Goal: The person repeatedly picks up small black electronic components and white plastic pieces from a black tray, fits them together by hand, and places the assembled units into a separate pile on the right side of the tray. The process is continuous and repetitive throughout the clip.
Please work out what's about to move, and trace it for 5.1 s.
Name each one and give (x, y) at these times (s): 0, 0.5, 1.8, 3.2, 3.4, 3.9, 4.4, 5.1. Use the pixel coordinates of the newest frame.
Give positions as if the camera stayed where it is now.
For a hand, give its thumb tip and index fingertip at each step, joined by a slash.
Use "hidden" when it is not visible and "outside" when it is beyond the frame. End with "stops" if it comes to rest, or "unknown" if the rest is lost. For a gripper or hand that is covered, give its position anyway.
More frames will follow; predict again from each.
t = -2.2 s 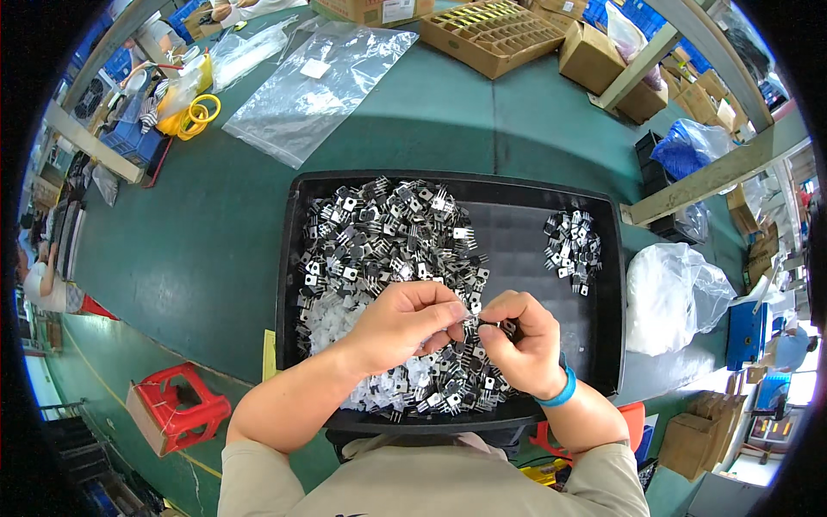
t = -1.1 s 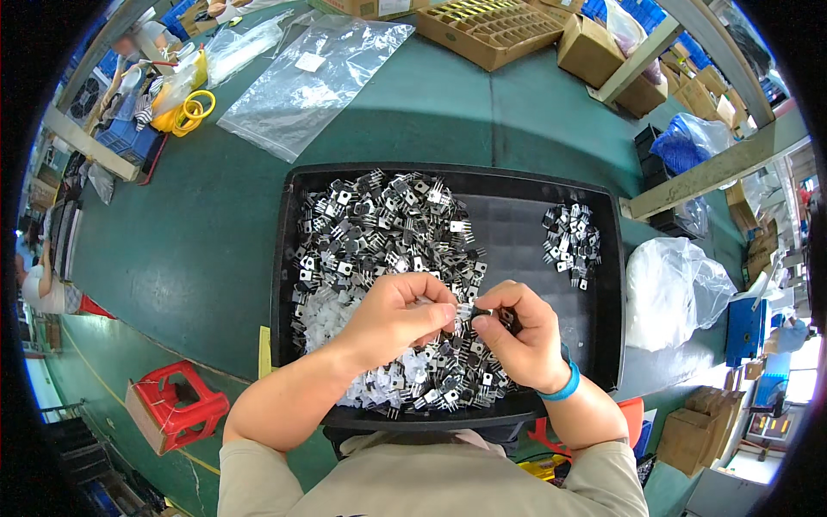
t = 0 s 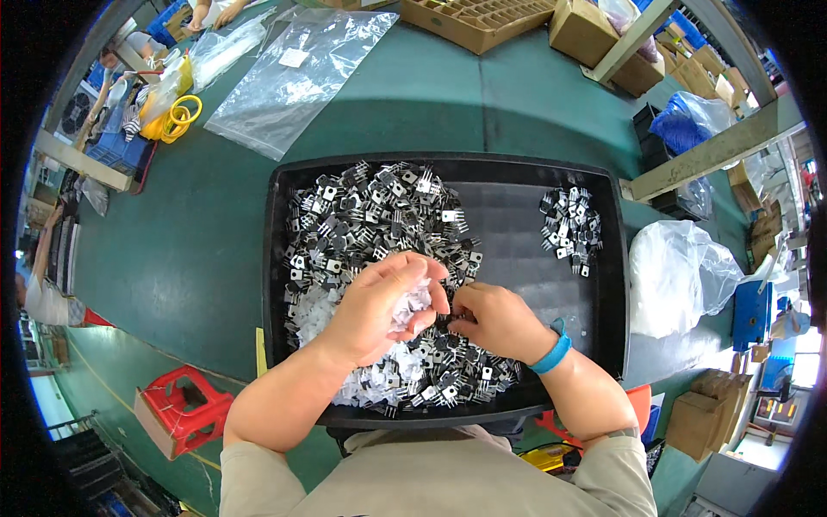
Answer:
black three-pin component: hidden hidden (492, 297) (475, 310) (464, 311) (464, 311) (517, 300) hidden
left hand: (421, 269)/(443, 271) (431, 285)/(446, 275) (442, 290)/(451, 294) (446, 315)/(447, 317) (446, 314)/(449, 317) (443, 314)/(442, 317) (418, 285)/(443, 293) (422, 280)/(445, 276)
right hand: (456, 327)/(462, 312) (463, 325)/(474, 314) (487, 308)/(492, 290) (478, 322)/(472, 306) (467, 320)/(464, 297) (465, 323)/(459, 291) (501, 273)/(495, 274) (477, 303)/(481, 292)

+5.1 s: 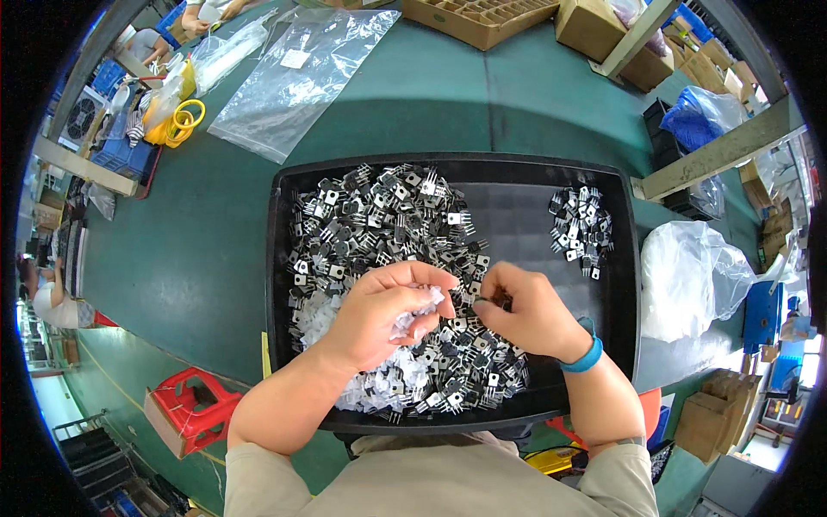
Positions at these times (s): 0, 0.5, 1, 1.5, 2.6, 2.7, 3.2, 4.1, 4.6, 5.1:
handful of white plastic pieces: (413, 314) (425, 308) (425, 310) (423, 316) (424, 297) (423, 298) hidden hidden (418, 314) (421, 313)
black three-pin component: (483, 300) (485, 313) (479, 318) (478, 321) hidden hidden hidden hidden hidden hidden
black three-pin component: hidden hidden hidden hidden hidden hidden (482, 292) (477, 312) (467, 323) hidden
left hand: (427, 288)/(451, 283) (451, 322)/(464, 287) (453, 325)/(468, 291) (447, 327)/(457, 322) (443, 307)/(453, 285) (445, 307)/(452, 293) (442, 295)/(453, 293) (448, 313)/(455, 313) (449, 327)/(451, 326) (447, 322)/(453, 324)
right hand: (484, 310)/(489, 298) (495, 323)/(488, 306) (486, 330)/(477, 315) (484, 331)/(481, 310) (477, 296)/(493, 280) (482, 293)/(495, 280) (490, 307)/(490, 292) (486, 316)/(480, 303) (479, 325)/(469, 312) (470, 319)/(472, 313)

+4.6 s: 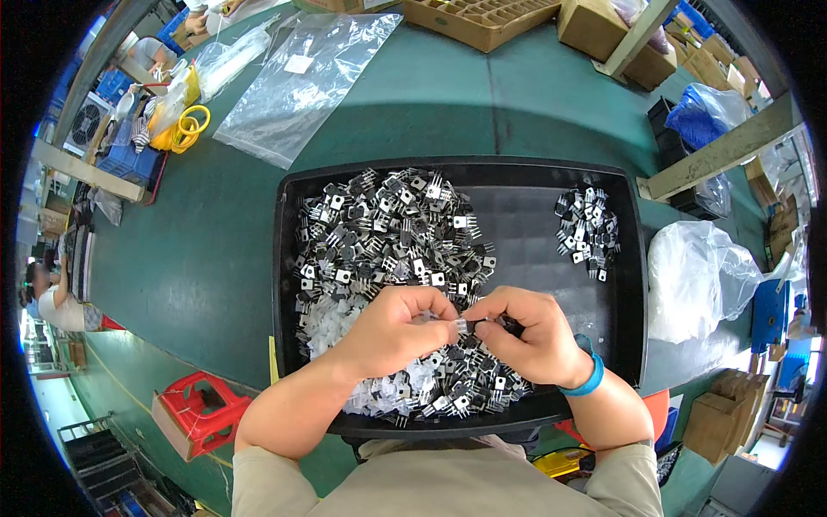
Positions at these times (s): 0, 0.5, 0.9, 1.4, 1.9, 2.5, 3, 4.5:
left hand: (454, 331)/(456, 329) (452, 326)/(458, 327) (444, 296)/(461, 290) (441, 299)/(457, 289) (455, 315)/(466, 304) (459, 323)/(467, 313) (457, 322)/(458, 327) (431, 281)/(455, 289)
right hand: (484, 328)/(474, 316) (475, 323)/(477, 317) (475, 340)/(478, 323) (481, 325)/(480, 314) (502, 314)/(495, 297) (492, 323)/(482, 307) (491, 323)/(483, 312) (485, 352)/(491, 339)

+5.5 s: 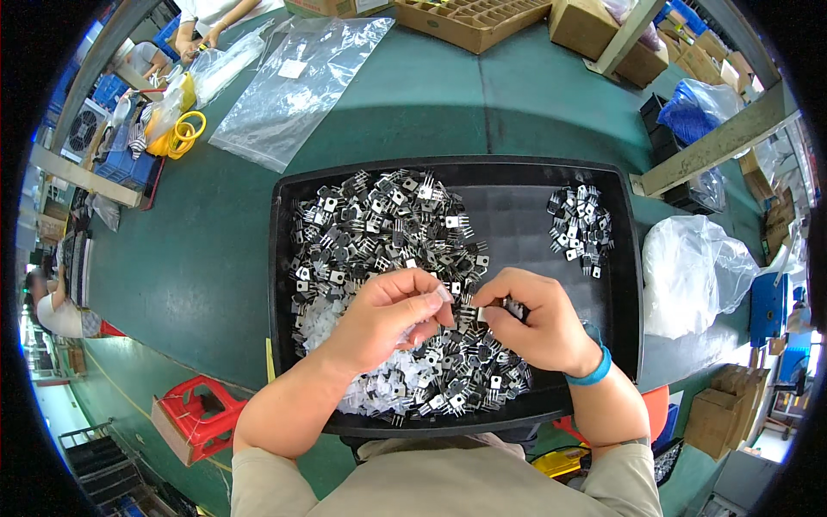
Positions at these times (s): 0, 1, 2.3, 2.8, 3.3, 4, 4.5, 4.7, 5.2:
handful of white plastic pieces: (411, 326) (421, 318) (413, 325) (415, 313) (442, 309) (442, 312) (437, 313) (433, 323) (426, 321)
left hand: (437, 299)/(445, 301) (453, 322)/(457, 329) (430, 301)/(452, 294) (429, 294)/(454, 277) (447, 311)/(461, 280) (449, 313)/(466, 288) (451, 319)/(467, 293) (444, 312)/(466, 297) (442, 311)/(448, 313)
right hand: (491, 315)/(486, 302) (486, 320)/(484, 312) (474, 309)/(477, 303) (475, 318)/(475, 304) (488, 320)/(491, 308) (485, 324)/(490, 311) (472, 329)/(476, 319) (476, 327)/(479, 316) (484, 321)/(484, 312)

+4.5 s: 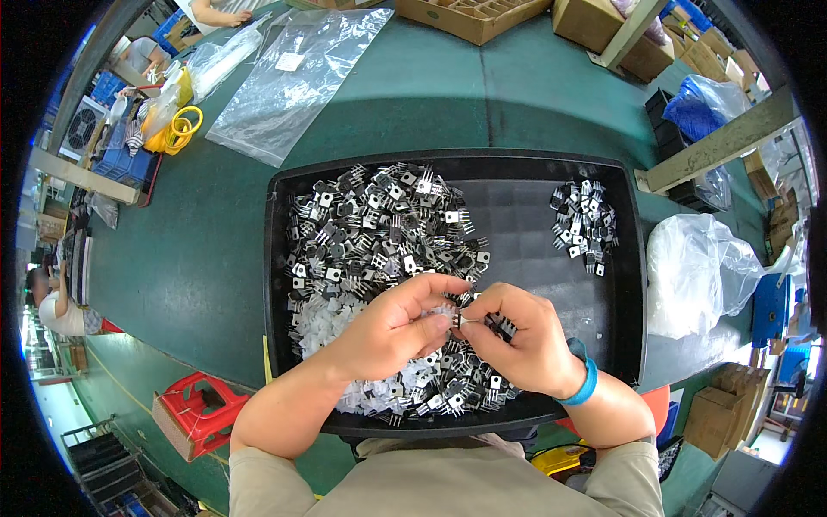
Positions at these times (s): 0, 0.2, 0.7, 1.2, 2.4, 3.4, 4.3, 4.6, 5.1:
handful of white plastic pieces: (435, 313) (431, 323) (424, 320) (417, 318) (416, 318) hidden (433, 341) (435, 344) (416, 317)
black three-pin component: hidden hidden hidden hidden hidden (485, 314) (478, 320) (474, 322) (465, 325)
left hand: (450, 319)/(466, 292) (443, 311)/(465, 295) (441, 311)/(446, 313) (447, 326)/(448, 328) (433, 295)/(453, 283) (444, 307)/(449, 311) (444, 308)/(459, 329) (447, 317)/(460, 335) (446, 328)/(450, 327)
right hand: (471, 329)/(475, 319) (475, 327)/(478, 316) (483, 322)/(484, 312) (470, 327)/(472, 318) (486, 358)/(494, 341) (493, 325)/(486, 309) (483, 329)/(484, 311) (480, 330)/(479, 313) (471, 333)/(468, 317)

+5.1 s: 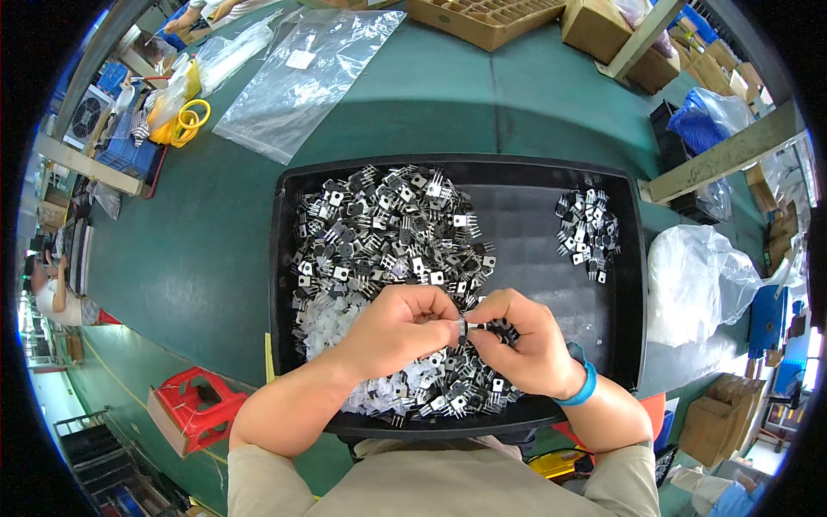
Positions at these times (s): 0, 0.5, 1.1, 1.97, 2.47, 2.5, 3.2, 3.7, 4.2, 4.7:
handful of white plastic pieces: (424, 318) (417, 321) (409, 325) (415, 314) (421, 298) (421, 296) (423, 322) (425, 322) (423, 314) (420, 307)
black three-pin component: (472, 327) (475, 322) (550, 274) hidden hidden hidden hidden hidden hidden hidden
black three-pin component: hidden hidden hidden hidden (492, 296) (492, 295) (481, 308) (484, 305) (479, 303) (472, 313)
left hand: (453, 330)/(457, 329) (456, 329)/(459, 330) (436, 302)/(441, 297) (434, 293)/(453, 287) (448, 303)/(455, 292) (447, 302)/(453, 295) (445, 291)/(450, 302) (447, 293)/(453, 303) (454, 308)/(456, 316) (451, 317)/(451, 319)
right hand: (478, 336)/(475, 320) (478, 333)/(476, 318) (557, 280)/(556, 267) (529, 350)/(533, 334) (489, 310)/(492, 290) (487, 307)/(491, 288) (474, 316)/(483, 304) (476, 312)/(486, 301) (476, 312)/(479, 299) (469, 326)/(472, 308)

